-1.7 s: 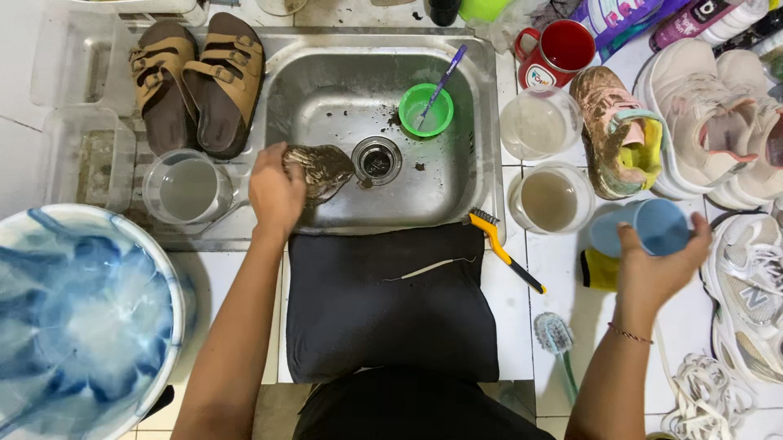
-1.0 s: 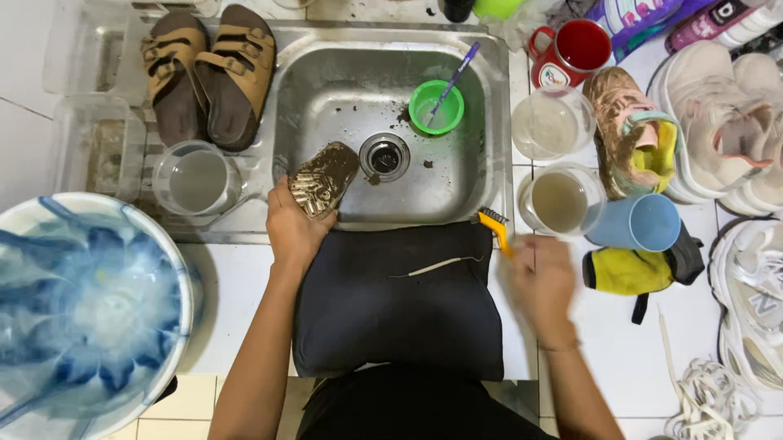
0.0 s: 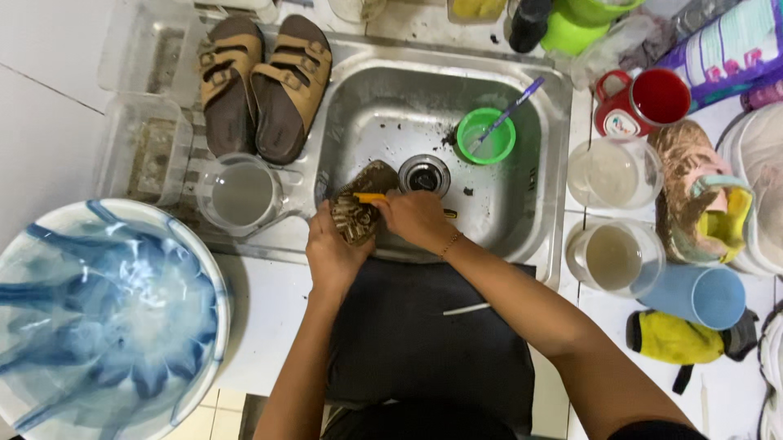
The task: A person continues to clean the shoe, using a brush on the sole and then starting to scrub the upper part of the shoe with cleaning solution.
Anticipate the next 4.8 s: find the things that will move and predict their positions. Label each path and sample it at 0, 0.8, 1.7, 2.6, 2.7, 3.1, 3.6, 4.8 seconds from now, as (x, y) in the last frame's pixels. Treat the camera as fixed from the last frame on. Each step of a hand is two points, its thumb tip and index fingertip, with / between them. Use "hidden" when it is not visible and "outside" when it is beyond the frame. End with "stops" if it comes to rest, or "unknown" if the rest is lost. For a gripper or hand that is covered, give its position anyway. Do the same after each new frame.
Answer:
yellow and black brush: (394, 202) (389, 189) (410, 174) (411, 198) (405, 204) (401, 188) (388, 170) (387, 178)
right hand: (374, 203)/(393, 213) (375, 190)/(394, 195) (403, 159)/(417, 173) (394, 190)/(401, 199) (390, 203)/(403, 208) (404, 177)/(400, 178) (392, 182)/(390, 169) (390, 191)/(391, 193)

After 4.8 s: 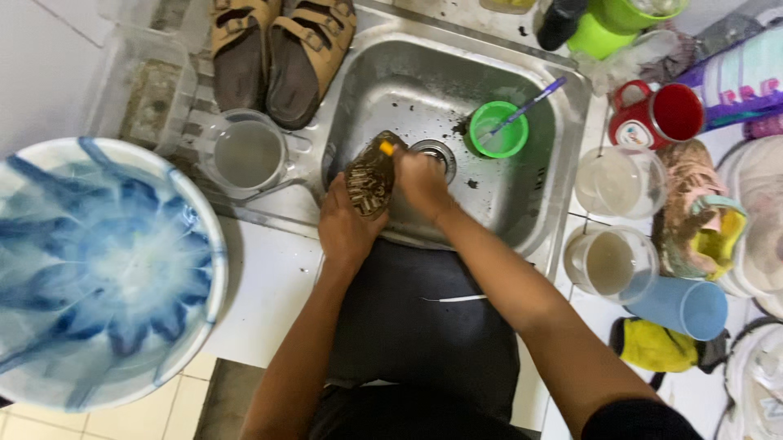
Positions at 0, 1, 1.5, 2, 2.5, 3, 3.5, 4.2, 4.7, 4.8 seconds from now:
yellow and black brush: (396, 158) (406, 147) (409, 167) (399, 184) (401, 141) (397, 179) (402, 147) (493, 200) (454, 166) (454, 163)
right hand: (399, 171)/(400, 174) (409, 140)/(410, 152) (408, 177)/(407, 180) (398, 192)/(398, 199) (401, 139)/(398, 145) (400, 178)/(395, 173) (402, 142)/(402, 155) (488, 177)/(481, 175) (458, 178)/(455, 170) (459, 172)/(452, 168)

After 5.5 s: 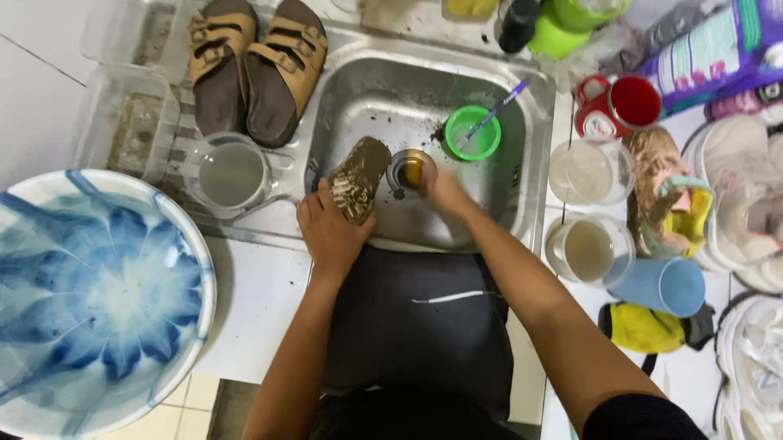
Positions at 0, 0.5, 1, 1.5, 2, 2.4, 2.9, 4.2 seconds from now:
yellow and black brush: (420, 178) (422, 168) (540, 195) (591, 260) (582, 266) (642, 276) (597, 263) (425, 204)
right hand: (421, 171)/(416, 176) (424, 165)/(426, 171) (549, 228)/(539, 191) (602, 276)/(599, 264) (589, 278)/(586, 268) (662, 293)/(654, 287) (607, 281)/(608, 271) (436, 220)/(435, 215)

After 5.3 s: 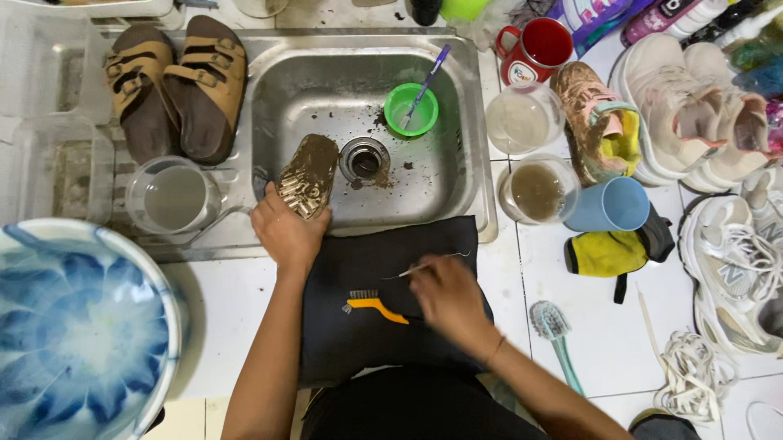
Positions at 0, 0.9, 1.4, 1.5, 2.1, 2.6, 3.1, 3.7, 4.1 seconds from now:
thin metal pick: (420, 268) (373, 152) (346, 166) (346, 167) (350, 154) hidden hidden hidden hidden
right hand: (415, 283)/(415, 277) (368, 153)/(385, 161) (347, 175)/(356, 175) (348, 176)/(356, 170) (353, 154)/(358, 158) (352, 191)/(353, 189) (339, 173)/(343, 177) (346, 172)/(347, 170) (342, 186)/(342, 184)

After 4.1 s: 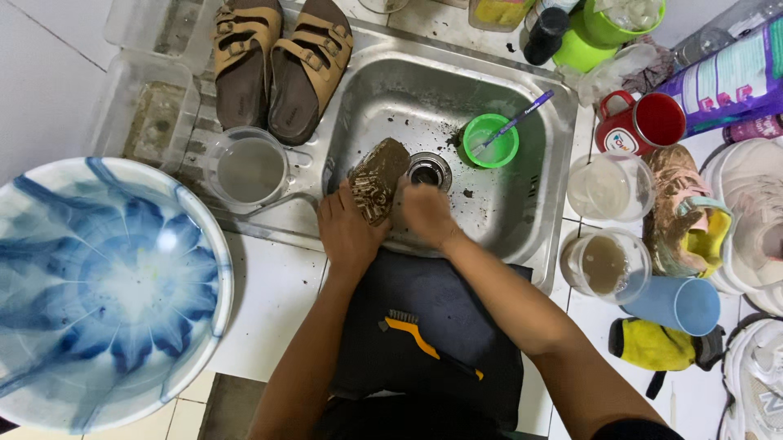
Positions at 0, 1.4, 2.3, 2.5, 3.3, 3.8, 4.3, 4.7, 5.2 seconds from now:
right hand: (405, 200)/(405, 197) (414, 182)/(406, 171) (410, 191)/(406, 205) (406, 195)/(407, 202) (403, 193)/(399, 189) (420, 177)/(416, 180) (403, 185)/(400, 188) (417, 181)/(415, 183) (403, 187)/(408, 207)

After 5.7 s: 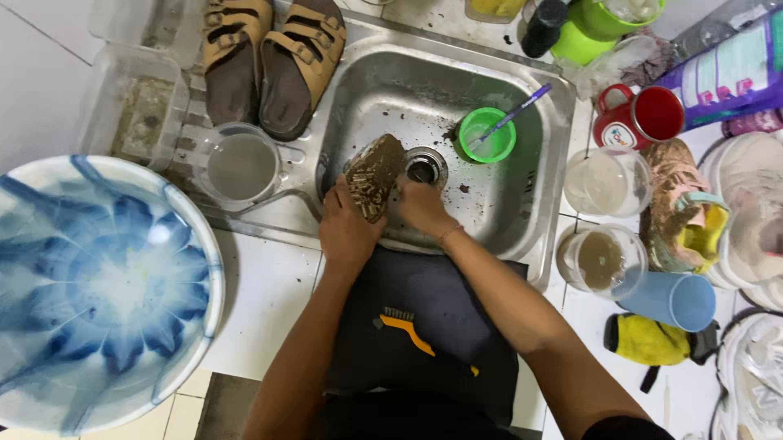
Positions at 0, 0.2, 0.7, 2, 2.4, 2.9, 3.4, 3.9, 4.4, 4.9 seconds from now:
right hand: (402, 200)/(400, 200) (397, 219)/(393, 210) (396, 217)/(393, 199) (411, 167)/(411, 167) (404, 173)/(409, 180) (411, 183)/(409, 182) (413, 178)/(411, 169) (415, 180)/(413, 169) (410, 182)/(412, 174) (412, 159)/(406, 159)

